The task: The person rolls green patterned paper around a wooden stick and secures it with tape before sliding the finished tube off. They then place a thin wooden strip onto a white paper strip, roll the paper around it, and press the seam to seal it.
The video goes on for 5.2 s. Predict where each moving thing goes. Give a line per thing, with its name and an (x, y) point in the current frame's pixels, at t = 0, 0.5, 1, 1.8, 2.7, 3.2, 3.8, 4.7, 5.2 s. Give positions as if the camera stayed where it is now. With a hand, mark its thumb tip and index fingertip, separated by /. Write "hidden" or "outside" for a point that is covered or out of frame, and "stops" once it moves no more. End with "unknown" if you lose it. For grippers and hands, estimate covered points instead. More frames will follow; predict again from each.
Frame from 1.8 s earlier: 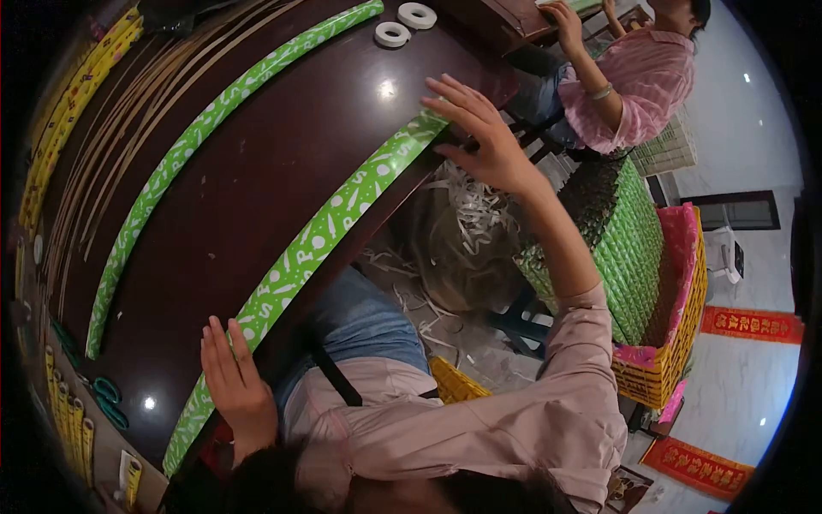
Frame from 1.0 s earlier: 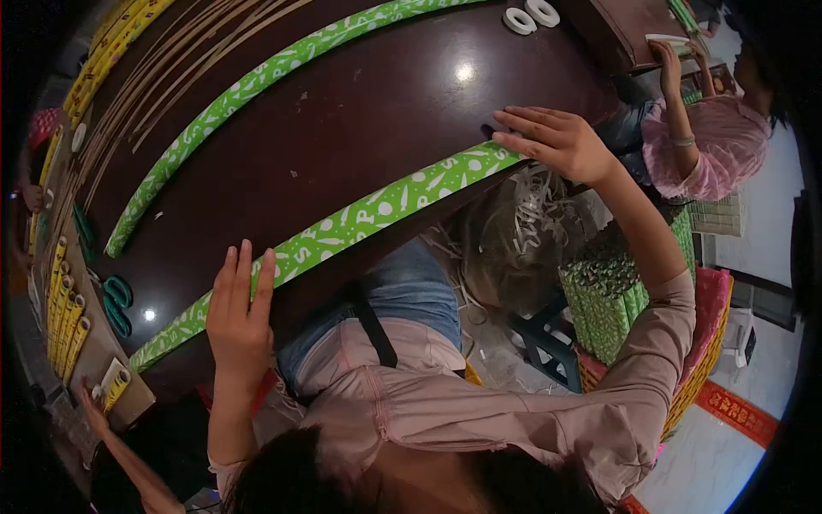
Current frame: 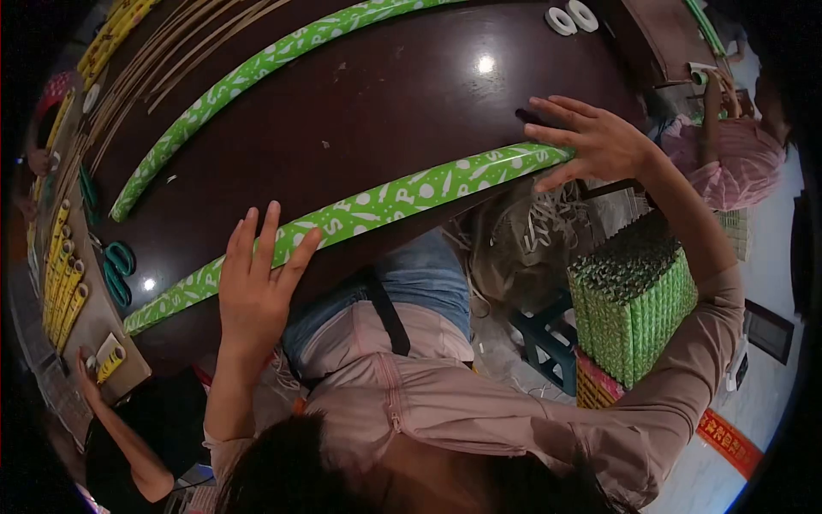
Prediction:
green patterned paper roll around a wooden stick: (353, 215) (357, 211) (336, 220) (404, 191) (363, 203) (323, 221) (304, 258) (265, 282) (245, 294)
left hand: (277, 258)/(314, 227) (284, 257)/(321, 229) (283, 266)/(321, 230) (385, 189)/(323, 134) (385, 186)/(321, 133) (283, 258)/(284, 217) (283, 292)/(270, 257) (234, 321)/(229, 296) (234, 309)/(194, 285)
right hand: (558, 165)/(526, 180) (494, 182)/(447, 202) (443, 201)/(388, 219) (430, 257)/(438, 156) (444, 210)/(417, 160) (462, 179)/(430, 148) (391, 228)/(335, 217) (294, 283)/(249, 300) (304, 267)/(253, 294)

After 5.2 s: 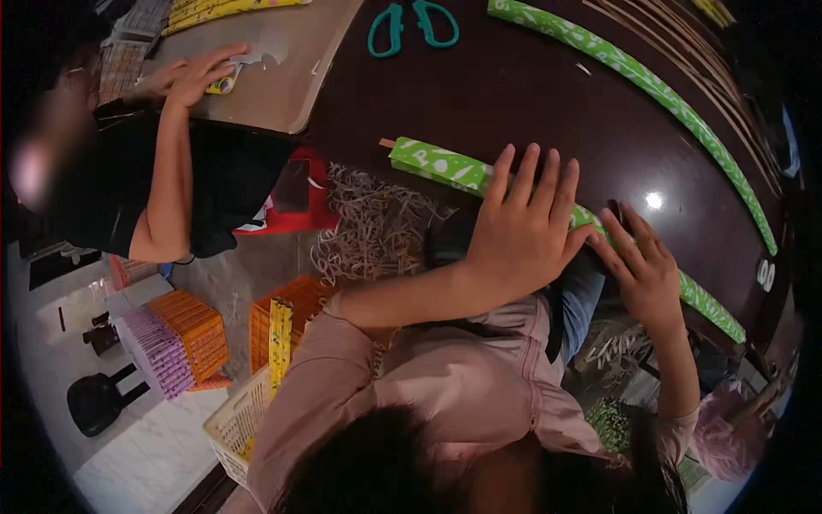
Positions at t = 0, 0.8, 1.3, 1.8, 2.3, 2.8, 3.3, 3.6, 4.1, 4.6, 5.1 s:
green patterned paper roll around a wooden stick: (584, 225) (574, 218) (590, 227) (599, 232) (615, 243) (625, 248) (630, 251) (633, 253) (625, 248) (623, 248) (660, 273)
left hand: (581, 228)/(572, 168) (439, 160)/(414, 107) (553, 200)/(534, 122) (518, 183)/(507, 121) (525, 187)/(507, 118) (539, 192)/(525, 131) unknown
right hand: (618, 256)/(587, 232) (626, 256)/(590, 230) (626, 261)/(585, 243) (615, 263)/(614, 226) (588, 279)/(591, 226) (542, 282)/(604, 224) (566, 305)/(623, 259) (558, 286)/(615, 244) (622, 252)/(593, 268) (626, 270)/(596, 302) (653, 299)/(688, 279)

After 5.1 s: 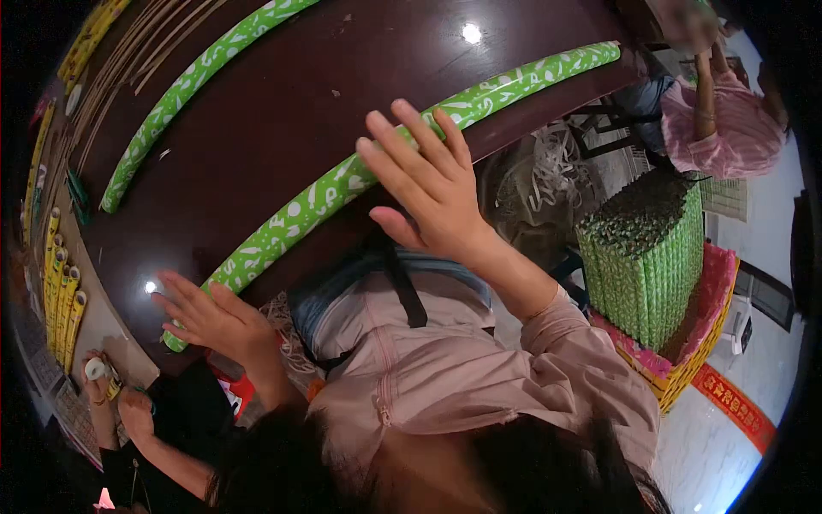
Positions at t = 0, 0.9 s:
green patterned paper roll around a wooden stick: (366, 167) (458, 114)
right hand: (372, 208)/(369, 144) (611, 83)/(632, 46)

